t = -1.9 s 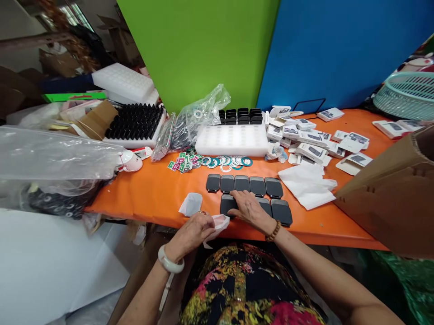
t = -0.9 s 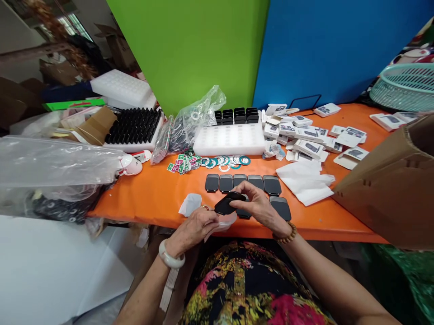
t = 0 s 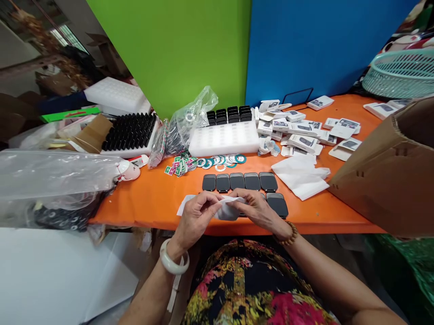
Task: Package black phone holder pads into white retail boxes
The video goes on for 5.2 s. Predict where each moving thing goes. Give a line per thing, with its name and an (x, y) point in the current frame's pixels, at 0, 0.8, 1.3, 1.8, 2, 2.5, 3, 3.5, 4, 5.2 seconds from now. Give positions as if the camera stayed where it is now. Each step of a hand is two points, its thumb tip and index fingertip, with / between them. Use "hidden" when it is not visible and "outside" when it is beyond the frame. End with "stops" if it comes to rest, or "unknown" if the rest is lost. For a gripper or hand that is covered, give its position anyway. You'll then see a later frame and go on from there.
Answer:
black phone holder pad: (229, 211) (219, 216) (212, 214) (207, 210) (209, 208) (210, 203) stops
translucent white sleeve: (228, 209) (218, 212) (212, 213) (207, 209) (209, 208) (210, 203) stops
translucent white sleeve: hidden hidden hidden hidden hidden hidden (303, 179) (250, 205) (233, 223) (230, 215)
left hand: (220, 202)/(219, 207) (218, 214)/(217, 211) (210, 215)/(205, 206) (204, 221)/(204, 211) (204, 219)/(207, 212) (216, 211)/(215, 207) (241, 210)/(239, 205) (249, 191)/(250, 194) (234, 205)/(235, 222) (223, 202)/(221, 210)
right hand: (227, 201)/(226, 204) (221, 200)/(221, 185) (213, 206)/(213, 199) (210, 203)/(207, 200) (210, 203)/(208, 197) (304, 184)/(300, 184) (314, 185)/(310, 190) (257, 226)/(258, 234) (244, 204)/(242, 210) (236, 206)/(239, 210)

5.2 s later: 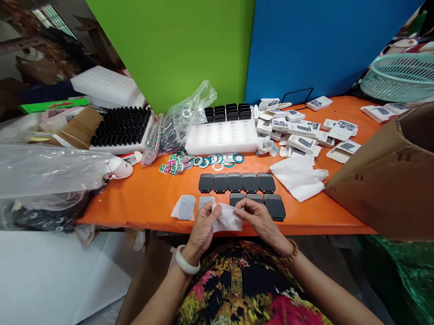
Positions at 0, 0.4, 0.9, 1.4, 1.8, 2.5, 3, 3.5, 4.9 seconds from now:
black phone holder pad: (237, 200) (237, 200) (237, 200) (237, 206) (241, 203) (241, 211) (241, 213) (238, 217) (225, 210)
translucent white sleeve: (227, 218) (225, 239) (222, 221) (223, 226) (225, 225) (238, 218) (241, 213) (237, 210) (225, 210)
left hand: (221, 205)/(218, 213) (226, 216)/(220, 220) (220, 222)/(219, 228) (219, 224)/(218, 229) (219, 224)/(219, 231) (232, 220)/(237, 224) (233, 214)/(235, 217) (230, 219)/(225, 208) (218, 222)/(217, 213)
right hand: (234, 209)/(237, 213) (245, 215)/(247, 225) (238, 207)/(237, 202) (239, 209)/(238, 196) (242, 201)/(248, 201) (240, 213)/(246, 211) (240, 225)/(238, 201) (242, 198)/(244, 205) (229, 203)/(226, 199)

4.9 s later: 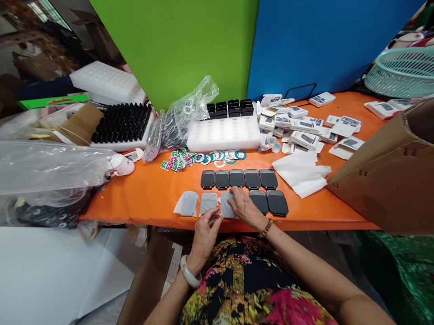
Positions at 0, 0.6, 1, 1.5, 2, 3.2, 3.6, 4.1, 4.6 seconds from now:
translucent white sleeve: (228, 206) (233, 197) stops
translucent white sleeve: hidden hidden (302, 174) (306, 177) (250, 209) (240, 209) (238, 215) (244, 225) (237, 210)
left hand: (221, 218)/(220, 209) (230, 215)/(230, 208) (248, 211)/(247, 206) (260, 212)/(256, 207) (250, 186)/(248, 193) (239, 197)/(235, 200) (241, 197)/(242, 204) (249, 221)/(241, 224) (238, 226)/(237, 233)
right hand: (231, 199)/(228, 196) (285, 189)/(283, 192) (308, 181)/(304, 179) (315, 185)/(308, 188) (256, 221)/(257, 226) (249, 201)/(248, 206) (251, 201)/(251, 211) (260, 216)/(263, 228) (258, 207)/(256, 192)

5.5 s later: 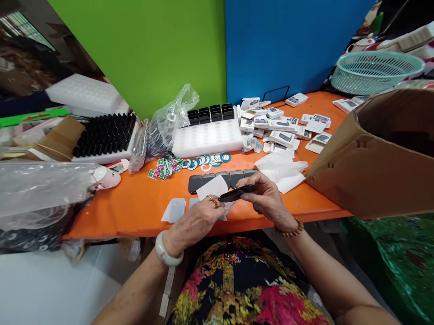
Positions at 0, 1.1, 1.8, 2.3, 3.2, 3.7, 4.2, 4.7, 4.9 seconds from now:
black phone holder pad: (236, 193) (238, 204) (229, 211) (228, 213) (225, 209) (231, 210) (235, 206) (242, 197) (242, 197)
translucent white sleeve: (216, 191) (239, 205) (227, 202) (225, 212) (223, 208) (230, 210) (234, 207) (242, 197) (242, 197)
left hand: (219, 211)/(223, 222) (233, 210)/(231, 215) (224, 205)/(224, 206) (222, 203)/(225, 205) (227, 207)/(224, 202) (234, 209)/(229, 204) (236, 223)/(227, 213) (235, 216)/(231, 211) (238, 214)/(235, 211)
right hand: (243, 195)/(252, 187) (232, 214)/(233, 188) (241, 183)/(240, 184) (228, 209)/(224, 195) (235, 201)/(237, 193) (237, 204)/(237, 197) (238, 199)/(235, 194) (255, 184)/(250, 182) (282, 176)/(280, 174)

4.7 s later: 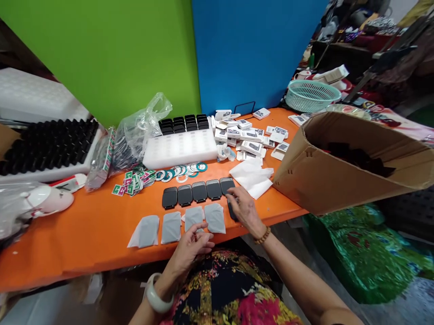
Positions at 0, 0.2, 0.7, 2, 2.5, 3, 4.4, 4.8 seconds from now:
translucent white sleeve: hidden (250, 179) (253, 181) (220, 249) (218, 254) (222, 229) (223, 220) (229, 226)
left hand: (211, 231)/(209, 225) (214, 229)/(212, 225) (223, 226)/(221, 223) (209, 213)/(204, 218) (217, 217)/(213, 225) (220, 227)/(219, 234) (227, 228)/(234, 233) (229, 225)/(233, 228)
right hand: (230, 194)/(225, 193) (253, 184)/(251, 182) (261, 186)/(258, 190) (222, 213)/(222, 215) (232, 220)/(238, 228) (238, 214)/(233, 197) (231, 217)/(237, 214) (230, 219)/(234, 216)

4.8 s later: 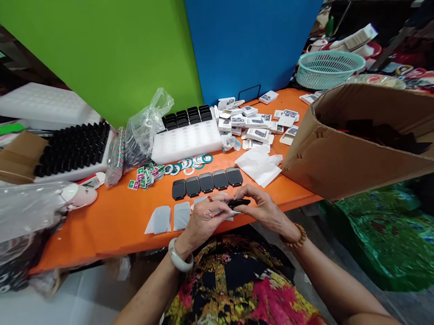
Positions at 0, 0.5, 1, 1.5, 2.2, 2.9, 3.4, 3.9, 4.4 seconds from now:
black phone holder pad: (238, 203) (236, 205) (233, 200) (230, 209) (243, 200) stops
translucent white sleeve: (229, 211) (235, 205) (232, 193) (229, 201) (243, 200) stops
translucent white sleeve: hidden hidden hidden hidden hidden (257, 166) (258, 167) (219, 199) (197, 219)
left hand: (233, 212)/(236, 214) (233, 204)/(235, 206) (224, 210)/(223, 200) (227, 204)/(224, 199) (228, 206)/(225, 199) (220, 204)/(221, 203) (225, 203)/(224, 203) (219, 185)/(222, 188) (195, 202)/(198, 202)
right hand: (234, 206)/(238, 203) (233, 215)/(231, 186) (236, 180)/(239, 189) (242, 189)/(243, 178) (243, 195)/(243, 188) (262, 172)/(260, 171) (269, 171)/(267, 176) (229, 213)/(227, 219) (198, 197)/(204, 203)

